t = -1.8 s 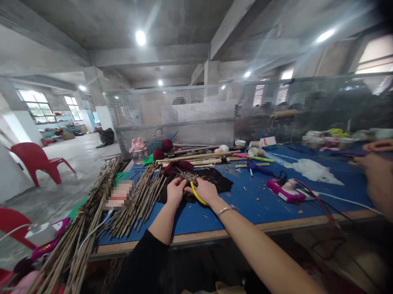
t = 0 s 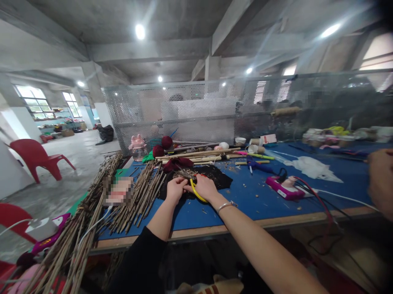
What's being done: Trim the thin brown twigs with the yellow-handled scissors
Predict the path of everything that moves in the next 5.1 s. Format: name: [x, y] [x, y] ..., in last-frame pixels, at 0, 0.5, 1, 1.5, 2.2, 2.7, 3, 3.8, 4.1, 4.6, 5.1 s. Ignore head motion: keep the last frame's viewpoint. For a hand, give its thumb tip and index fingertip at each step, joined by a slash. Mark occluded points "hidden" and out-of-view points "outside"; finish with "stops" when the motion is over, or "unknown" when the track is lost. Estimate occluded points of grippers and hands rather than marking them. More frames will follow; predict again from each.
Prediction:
yellow-handled scissors: [193, 185] [192, 185] [192, 183] [193, 185] [193, 185] [193, 185] [193, 185] [195, 169] [195, 174] stops
thin brown twig: [187, 184] [187, 182] [187, 183] [187, 183] [187, 183] [187, 182] [187, 182] [185, 168] [186, 170] stops
left hand: [190, 179]/[188, 180] [188, 178]/[187, 180] [189, 180]/[188, 180] [189, 180]/[186, 180] [189, 179]/[186, 180] [189, 180]/[184, 181] [188, 179]/[184, 180] [185, 167]/[185, 169] [187, 168]/[186, 170] [189, 171]/[190, 172] [189, 170]/[190, 173]
right hand: [185, 186]/[197, 180] [184, 187]/[196, 182] [185, 187]/[196, 180] [186, 187]/[196, 183] [186, 188]/[197, 182] [185, 187]/[196, 182] [184, 186]/[196, 183] [188, 174]/[195, 173] [190, 179]/[194, 171] [189, 183]/[195, 172] [189, 185]/[196, 176]

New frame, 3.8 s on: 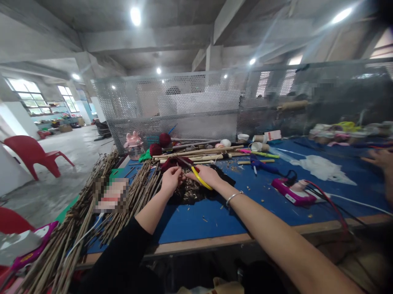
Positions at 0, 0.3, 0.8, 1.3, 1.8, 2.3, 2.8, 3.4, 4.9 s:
yellow-handled scissors: [194, 171] [195, 176] [194, 178] stops
thin brown twig: [183, 171] [185, 172] [186, 176] stops
left hand: [183, 169]/[183, 171] [185, 171]/[184, 172] [188, 174]/[188, 175] [187, 173]/[188, 176] [187, 174]/[189, 175] [187, 174]/[187, 178] [188, 175]/[186, 179] [189, 177]/[189, 177] [187, 175]/[185, 174]
right hand: [186, 176]/[195, 175] [188, 182]/[194, 173] [188, 187]/[194, 175] [188, 189]/[196, 179] [186, 187]/[194, 177] [186, 188]/[196, 180] [189, 188]/[197, 185] [187, 187]/[195, 181] [189, 182]/[198, 185]

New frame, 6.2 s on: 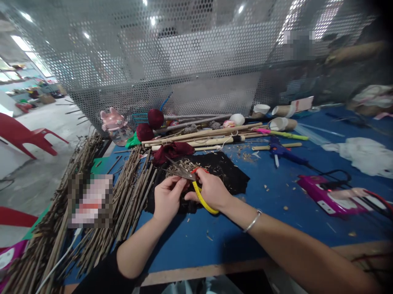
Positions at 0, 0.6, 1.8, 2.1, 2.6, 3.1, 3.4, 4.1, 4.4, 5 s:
right hand: [184, 195]/[194, 180] [186, 191]/[197, 181] [184, 194]/[195, 181] [184, 193]/[194, 182] [186, 192]/[195, 179] [187, 187]/[198, 183] [185, 195]/[192, 177] stops

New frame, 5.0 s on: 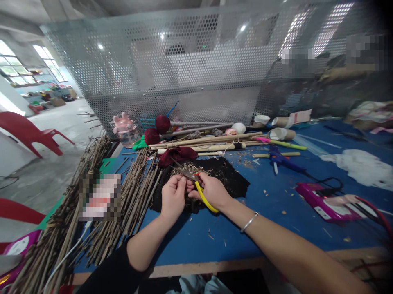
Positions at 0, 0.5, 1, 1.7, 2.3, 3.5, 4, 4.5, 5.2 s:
left hand: [186, 177]/[188, 181] [186, 178]/[187, 181] [188, 178]/[189, 183] [186, 176]/[184, 174] [189, 179]/[188, 178] [189, 178]/[190, 184] [187, 176]/[188, 177] [186, 177]/[187, 177] [187, 180]/[189, 180]

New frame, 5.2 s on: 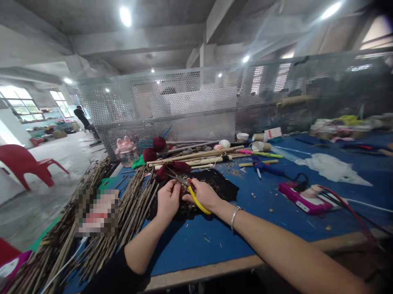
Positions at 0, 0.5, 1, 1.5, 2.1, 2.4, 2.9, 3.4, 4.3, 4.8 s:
yellow-handled scissors: [190, 189] [191, 188] [191, 187] [189, 189] [189, 190] [189, 188] [190, 189] [190, 187] [192, 187] [198, 181]
left hand: [180, 183]/[183, 185] [181, 183]/[182, 188] [179, 181]/[181, 185] [179, 182]/[182, 189] [177, 181]/[179, 187] [178, 183]/[182, 187] [177, 182]/[180, 191] [178, 182]/[180, 187] [178, 183]/[180, 187] [173, 190]/[174, 183]
right hand: [182, 198]/[190, 188] [183, 195]/[191, 192] [184, 198]/[190, 188] [181, 200]/[188, 188] [180, 200]/[189, 188] [180, 198]/[190, 186] [182, 196]/[192, 188] [184, 198]/[190, 186] [186, 194]/[193, 192] [191, 185]/[199, 185]

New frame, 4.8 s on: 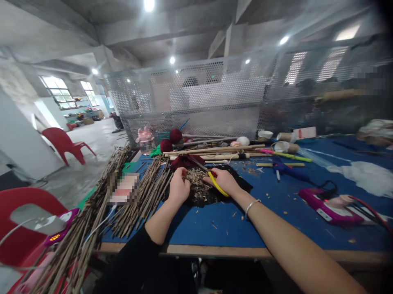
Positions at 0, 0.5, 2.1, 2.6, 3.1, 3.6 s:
left hand: [186, 180]/[188, 174] [153, 180]/[151, 180] unknown

